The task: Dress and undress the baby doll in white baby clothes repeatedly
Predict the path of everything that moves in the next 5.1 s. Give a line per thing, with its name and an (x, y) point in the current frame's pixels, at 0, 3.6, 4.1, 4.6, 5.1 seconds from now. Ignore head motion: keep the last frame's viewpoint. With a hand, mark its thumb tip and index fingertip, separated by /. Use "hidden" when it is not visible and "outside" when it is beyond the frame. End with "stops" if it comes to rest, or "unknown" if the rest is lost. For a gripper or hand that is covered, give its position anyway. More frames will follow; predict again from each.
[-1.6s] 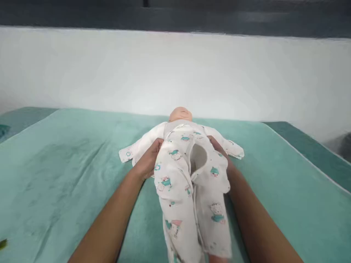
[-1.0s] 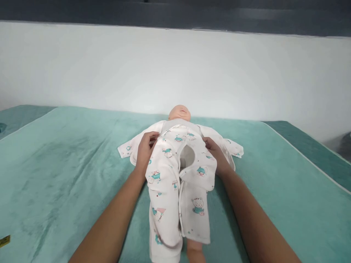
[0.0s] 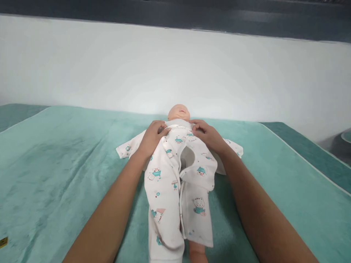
baby doll: (180, 150) (174, 166) (181, 170) (180, 174) (178, 171)
white printed baby pants: (180, 183) (170, 217) (188, 218) (184, 218) (177, 225)
left hand: (169, 130)/(168, 132) (168, 200)/(168, 193) (166, 196)/(166, 185) (154, 197)/(157, 195) (130, 176)/(129, 168)

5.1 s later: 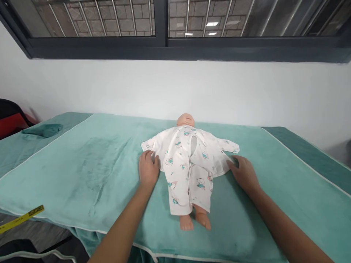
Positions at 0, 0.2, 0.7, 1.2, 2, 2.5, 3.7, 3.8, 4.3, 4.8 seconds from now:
white printed baby shirt: (187, 134) (187, 135) (185, 136) (183, 144) (188, 147) stops
left hand: (155, 157)/(154, 153) (156, 156)/(152, 153) (156, 155)/(151, 153) (149, 151)/(153, 148) (188, 160)/(193, 162) (185, 165)/(192, 169) (184, 122)/(185, 124) (186, 123)/(186, 124) (187, 124)/(186, 125) (188, 125)/(187, 125)
right hand: (227, 163)/(228, 158) (222, 156)/(223, 157) (194, 150)/(193, 154) (177, 131)/(174, 130) (178, 126)/(177, 127) (184, 126)/(183, 124) (191, 120)/(190, 124) (191, 121)/(190, 125) (189, 125)/(188, 129) (187, 129)/(184, 131)

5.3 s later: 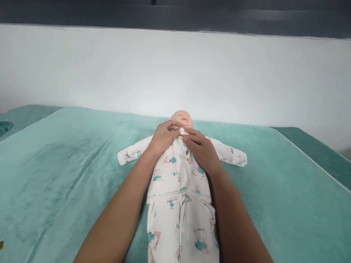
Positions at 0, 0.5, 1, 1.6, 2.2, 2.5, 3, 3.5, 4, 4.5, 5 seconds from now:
left hand: (182, 133)/(183, 127) (184, 132)/(184, 126) (181, 132)/(180, 126) (174, 134)/(181, 133) (184, 144)/(182, 146) (185, 141)/(183, 144) (185, 143)/(184, 141) (183, 146)/(183, 138) (176, 143)/(186, 131) (176, 141)/(183, 129) (176, 141)/(186, 133)
right hand: (185, 139)/(178, 138) (185, 139)/(178, 141) (184, 139)/(178, 138) (185, 146)/(190, 146) (189, 142)/(189, 148) (189, 141)/(186, 144) (186, 147)/(185, 145) (182, 154)/(183, 145) (193, 136)/(191, 134) (187, 139)/(182, 135) (190, 137)/(185, 132)

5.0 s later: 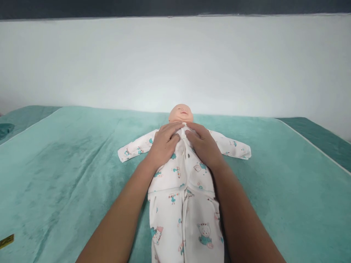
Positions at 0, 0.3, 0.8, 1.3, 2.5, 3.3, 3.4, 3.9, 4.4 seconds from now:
left hand: (176, 136)/(187, 127) (176, 137)/(182, 136) (181, 158)/(180, 158) (185, 154)/(181, 155) (187, 154)/(182, 153) (182, 159)/(181, 154) (180, 158)/(181, 153) (180, 156)/(181, 151) (186, 150)/(185, 150)
right hand: (190, 131)/(186, 126) (194, 131)/(197, 141) (186, 167)/(195, 166) (189, 157)/(196, 167) (188, 157)/(190, 157) (186, 164)/(190, 156) (186, 164)/(190, 157) (185, 162)/(190, 156) (187, 151)/(187, 153)

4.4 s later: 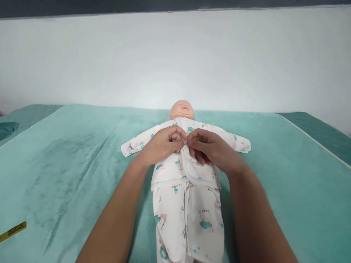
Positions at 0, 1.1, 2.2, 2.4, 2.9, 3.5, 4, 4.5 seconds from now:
white printed baby pants: (188, 216) (188, 216) (185, 234) (186, 234) (184, 221) (189, 222) (191, 235) (190, 236)
left hand: (188, 142)/(187, 143) (142, 246)/(149, 236) outside outside outside outside outside (151, 244)/(147, 221)
right hand: (189, 143)/(189, 146) outside/(214, 253) outside outside outside/(218, 258) outside outside outside

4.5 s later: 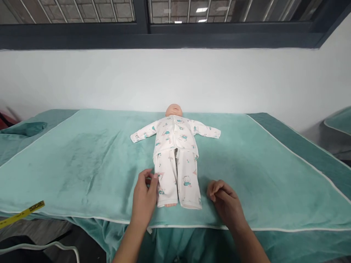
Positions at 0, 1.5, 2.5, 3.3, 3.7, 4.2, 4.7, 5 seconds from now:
baby doll: (175, 145) (175, 145) (175, 145) (175, 145) (175, 145) (175, 145) (175, 140) (172, 137)
left hand: (156, 174)/(152, 170) (137, 134)/(138, 129) (130, 140)/(134, 133) (138, 136)/(137, 130) (139, 139)/(137, 131) (150, 143)/(152, 136) (161, 147)/(160, 131) (163, 146)/(161, 129)
right hand: (213, 191)/(216, 193) (217, 133)/(219, 133) (222, 129)/(223, 128) (214, 130)/(213, 125) (209, 135)/(213, 129) (194, 134)/(194, 136) (189, 132)/(185, 131) (185, 131)/(184, 124)

